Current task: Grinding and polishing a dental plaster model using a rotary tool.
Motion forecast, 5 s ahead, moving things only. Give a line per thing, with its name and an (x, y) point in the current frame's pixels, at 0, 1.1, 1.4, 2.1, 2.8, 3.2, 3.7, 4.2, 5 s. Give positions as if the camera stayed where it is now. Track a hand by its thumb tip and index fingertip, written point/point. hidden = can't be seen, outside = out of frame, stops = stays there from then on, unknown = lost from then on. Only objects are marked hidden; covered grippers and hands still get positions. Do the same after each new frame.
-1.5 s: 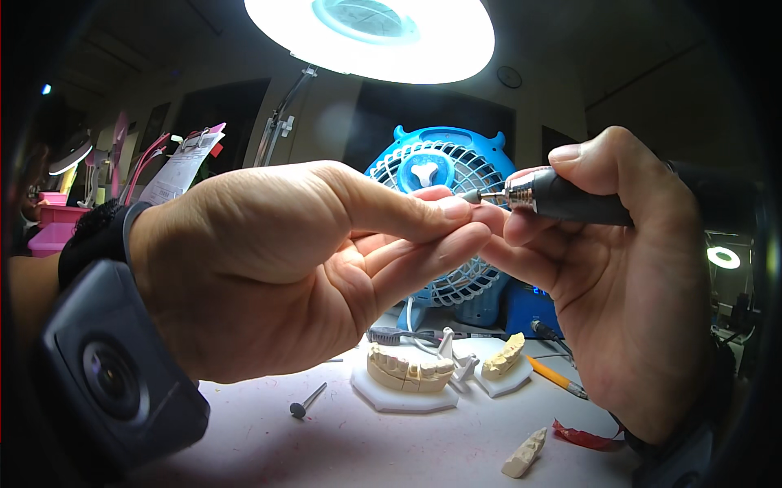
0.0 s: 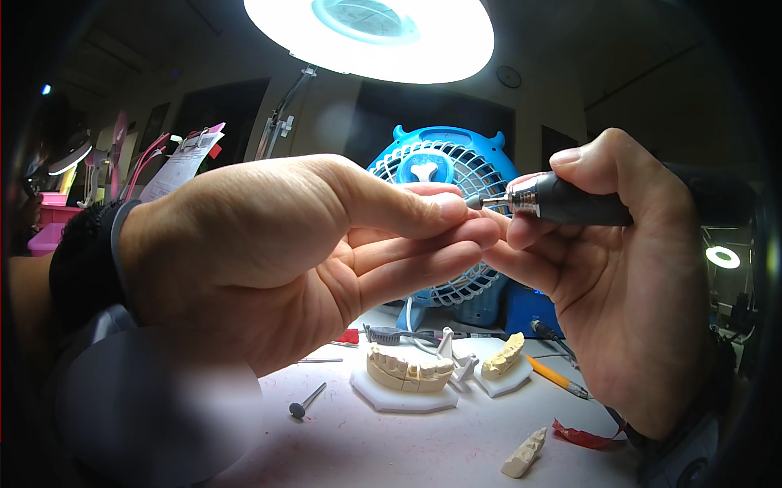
left hand: (444, 202)/(451, 199) (439, 203)/(447, 202) (437, 199)/(453, 205) (438, 195)/(457, 202) (437, 201)/(456, 207) (437, 199)/(465, 205) (435, 199)/(467, 208) (436, 205)/(445, 203) (451, 215)/(433, 204)
right hand: (597, 137)/(559, 183) (583, 135)/(553, 177) (592, 126)/(548, 174) (611, 136)/(562, 181) (602, 144)/(556, 186) (592, 142)/(544, 182) (588, 132)/(537, 171) (593, 169)/(553, 200) (608, 147)/(553, 199)

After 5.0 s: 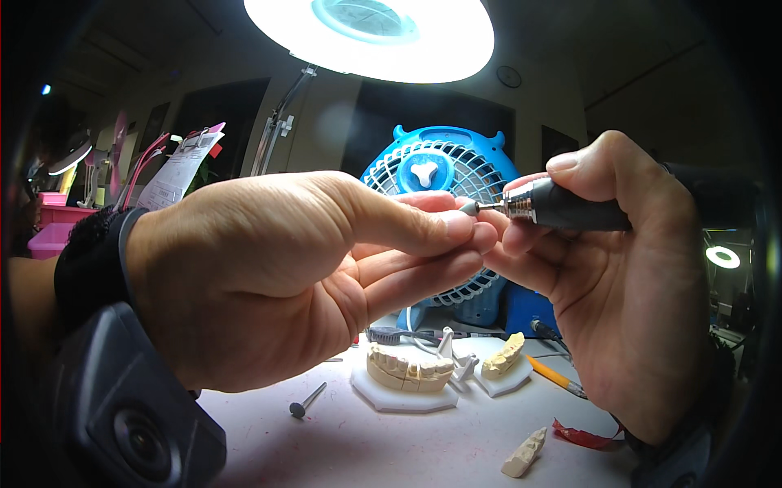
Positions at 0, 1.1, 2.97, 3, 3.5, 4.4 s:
dark grey rotary handpiece: (596, 210) (597, 209) (599, 189) (599, 189) (596, 204) (599, 205)
grey cone grinding bur: (470, 207) (473, 198) (484, 176) (482, 177) (472, 198) (474, 201)
left hand: (452, 216)/(433, 204) (451, 222)/(431, 202) (467, 208)/(441, 186) (467, 207)/(442, 186) (477, 222)/(431, 194) (477, 215)/(458, 201)
right hand: (611, 148)/(555, 200) (578, 134)/(535, 176) (597, 124)/(551, 158) (594, 124)/(552, 157) (589, 135)/(556, 179) (595, 140)/(562, 182)

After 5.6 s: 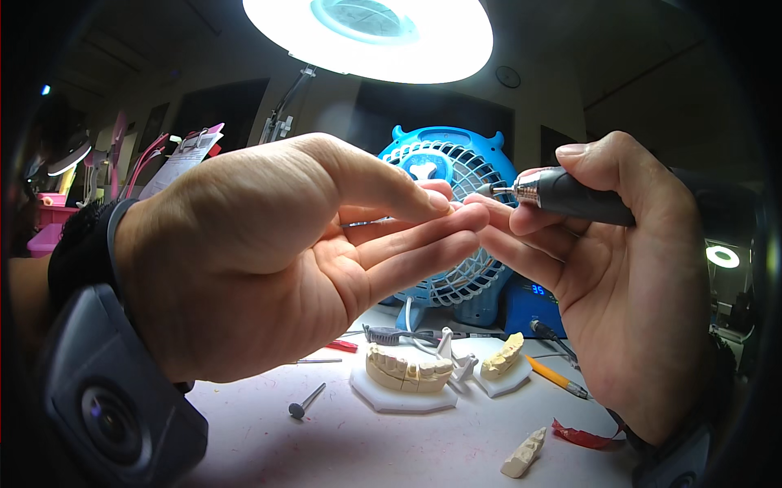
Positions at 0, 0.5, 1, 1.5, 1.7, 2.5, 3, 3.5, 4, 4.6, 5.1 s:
dark grey rotary handpiece: (599, 201) (596, 205) (586, 211) (586, 214) (590, 212) (599, 220) (617, 227) (599, 231) (606, 234) (599, 231) (556, 226)
hinged plaster dental model on white bases: (422, 376) (422, 376) (422, 376) (422, 376) (422, 376) (422, 376) (422, 376) (424, 372) (417, 302) (439, 327) (416, 379)
small tooth crown: (453, 206) (457, 209) (461, 216) (463, 217) (448, 221) (418, 355) (416, 363) (413, 358) hidden hidden (400, 369)
grey cone grinding bur: (486, 189) (481, 193) (464, 199) (459, 207) (477, 203) (491, 217) (476, 249) hidden hidden hidden (493, 300)
left hand: (429, 202)/(414, 187) (434, 205)/(419, 192) (431, 208)/(420, 196) (441, 217)/(426, 204) (426, 227)/(414, 211) (418, 369)/(410, 357) (418, 381)/(405, 367) (418, 384)/(408, 356) (435, 198)/(448, 254) (425, 333)/(432, 304) (400, 236)/(397, 258)
right hand: (581, 136)/(541, 175) (584, 142)/(536, 178) (572, 141)/(524, 169) (600, 142)/(541, 185) (593, 144)/(544, 184) (566, 168)/(538, 202) (533, 193)/(517, 229) (484, 236)/(469, 275) (456, 268)/(462, 236) (463, 239)/(453, 250) (562, 141)/(560, 206)

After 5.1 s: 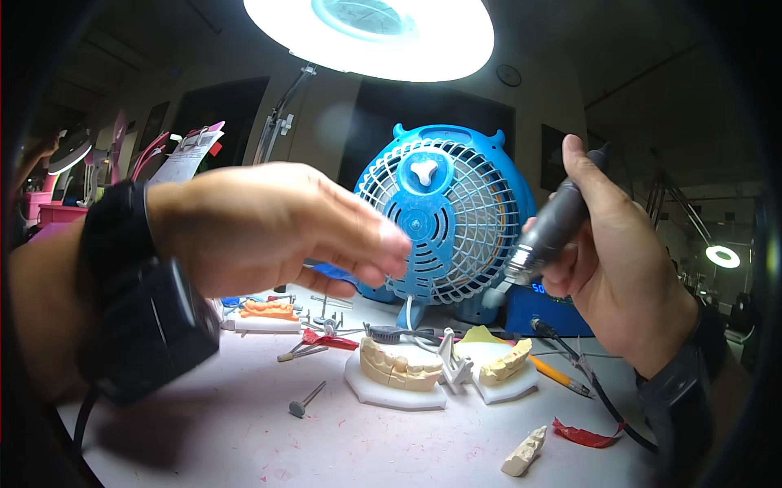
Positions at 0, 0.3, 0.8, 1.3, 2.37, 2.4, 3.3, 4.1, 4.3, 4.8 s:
dark grey rotary handpiece: (556, 223) (507, 205) (471, 253) (525, 243) (521, 244) (518, 247) (512, 255) (512, 249) (515, 247) (494, 236)
grey cone grinding bur: (494, 296) (426, 290) (338, 278) (281, 269) hidden hidden hidden hidden hidden hidden
blue polishing wheel bit: hidden hidden hidden hidden (394, 278) (389, 287) (381, 303) (380, 304) (383, 306) (354, 319)
left hand: (401, 233)/(398, 255) (460, 165)/(526, 282) (456, 284)/(395, 322) (268, 258)/(274, 267) (442, 278)/(432, 296) (442, 283)/(431, 300) (429, 295)/(417, 319) (430, 296)/(418, 309) (433, 301)/(421, 307) (497, 279)/(450, 292)
right hand: (562, 139)/(559, 203) (533, 122)/(490, 152) (495, 198)/(490, 221) (571, 205)/(573, 230) (569, 195)/(567, 219) (568, 194)/(565, 219) (561, 199)/(562, 227) (563, 193)/(567, 221) (562, 187)/(566, 216) (521, 167)/(529, 199)

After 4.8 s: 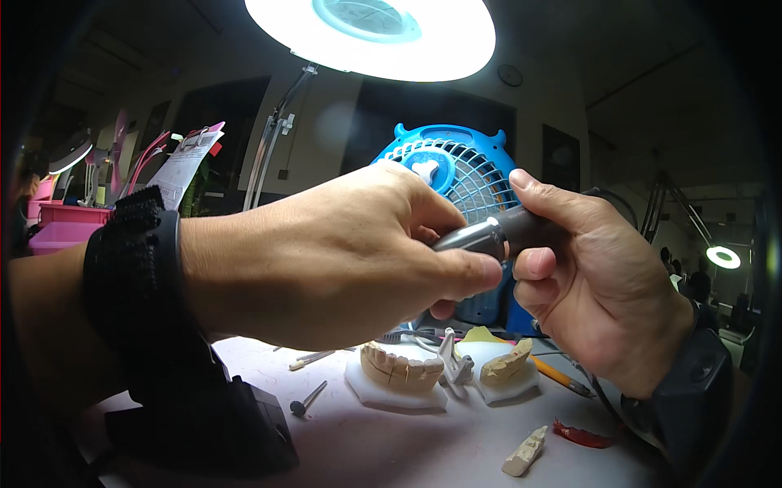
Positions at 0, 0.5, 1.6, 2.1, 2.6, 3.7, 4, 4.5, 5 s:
dark grey rotary handpiece: (495, 235) (519, 201) (574, 270) (574, 195) (581, 153) (574, 180) (581, 174) (586, 155) (589, 160)
small tooth crown: (402, 365) hidden (412, 360) (436, 153) hidden hidden hidden (471, 145) (477, 147)
blue polishing wheel bit: (356, 318) (315, 336) (417, 288) (464, 204) hidden (473, 123) (484, 129) (472, 125) (479, 121)
left hand: (498, 278)/(451, 291) (515, 152)/(559, 238) (400, 366)/(393, 363) (399, 152)/(418, 162) (424, 118)/(466, 138) (433, 126)/(472, 144) (439, 125)/(470, 141) (447, 129)/(446, 147) (423, 128)/(426, 148)
right hand: (522, 166)/(530, 198) (552, 108)/(517, 131) (458, 326)/(433, 276) (555, 162)/(531, 188) (586, 102)/(534, 148) (564, 148)/(517, 165) (580, 134)/(525, 157) (594, 122)/(545, 157) (596, 119)/(568, 161)

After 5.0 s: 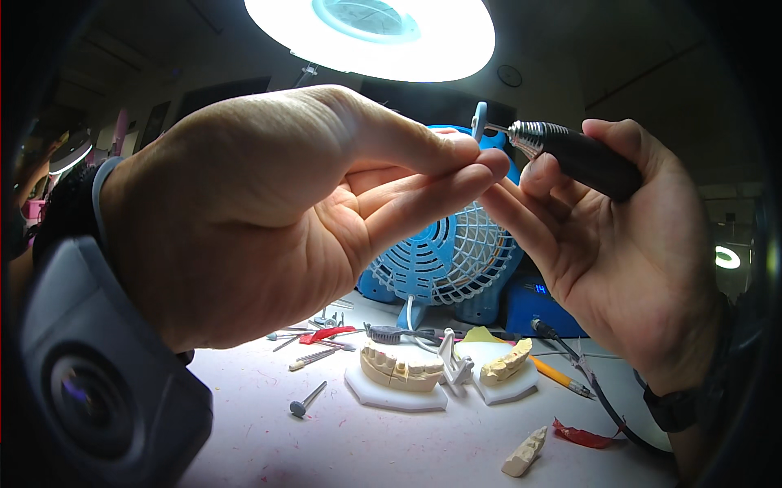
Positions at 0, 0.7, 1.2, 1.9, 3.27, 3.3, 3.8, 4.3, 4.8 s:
dark grey rotary handpiece: (589, 161) (589, 156) (572, 176) (568, 192) (580, 179) (582, 173) (579, 185) (579, 180) (579, 187)
small tooth crown: (477, 148) (470, 149) hidden hidden hidden hidden (471, 164) (472, 164) (444, 185)
blue polishing wheel bit: (479, 122) (473, 125) (465, 136) (465, 142) (479, 147) (478, 144) (475, 140) (472, 141) (488, 165)
left hand: (422, 129)/(426, 148) (421, 127)/(428, 144) (423, 135)/(460, 145) (426, 147)/(462, 157) (431, 148)/(456, 159) (430, 147)/(454, 158) (422, 146)/(420, 155) (416, 143)/(421, 155) (425, 178)/(408, 175)
right hand: (596, 119)/(569, 161) (585, 111)/(534, 148) (573, 135)/(511, 170) (559, 160)/(516, 181) (570, 140)/(532, 171) (575, 139)/(538, 173) (572, 154)/(536, 181) (572, 148)/(536, 179) (575, 150)/(544, 185)

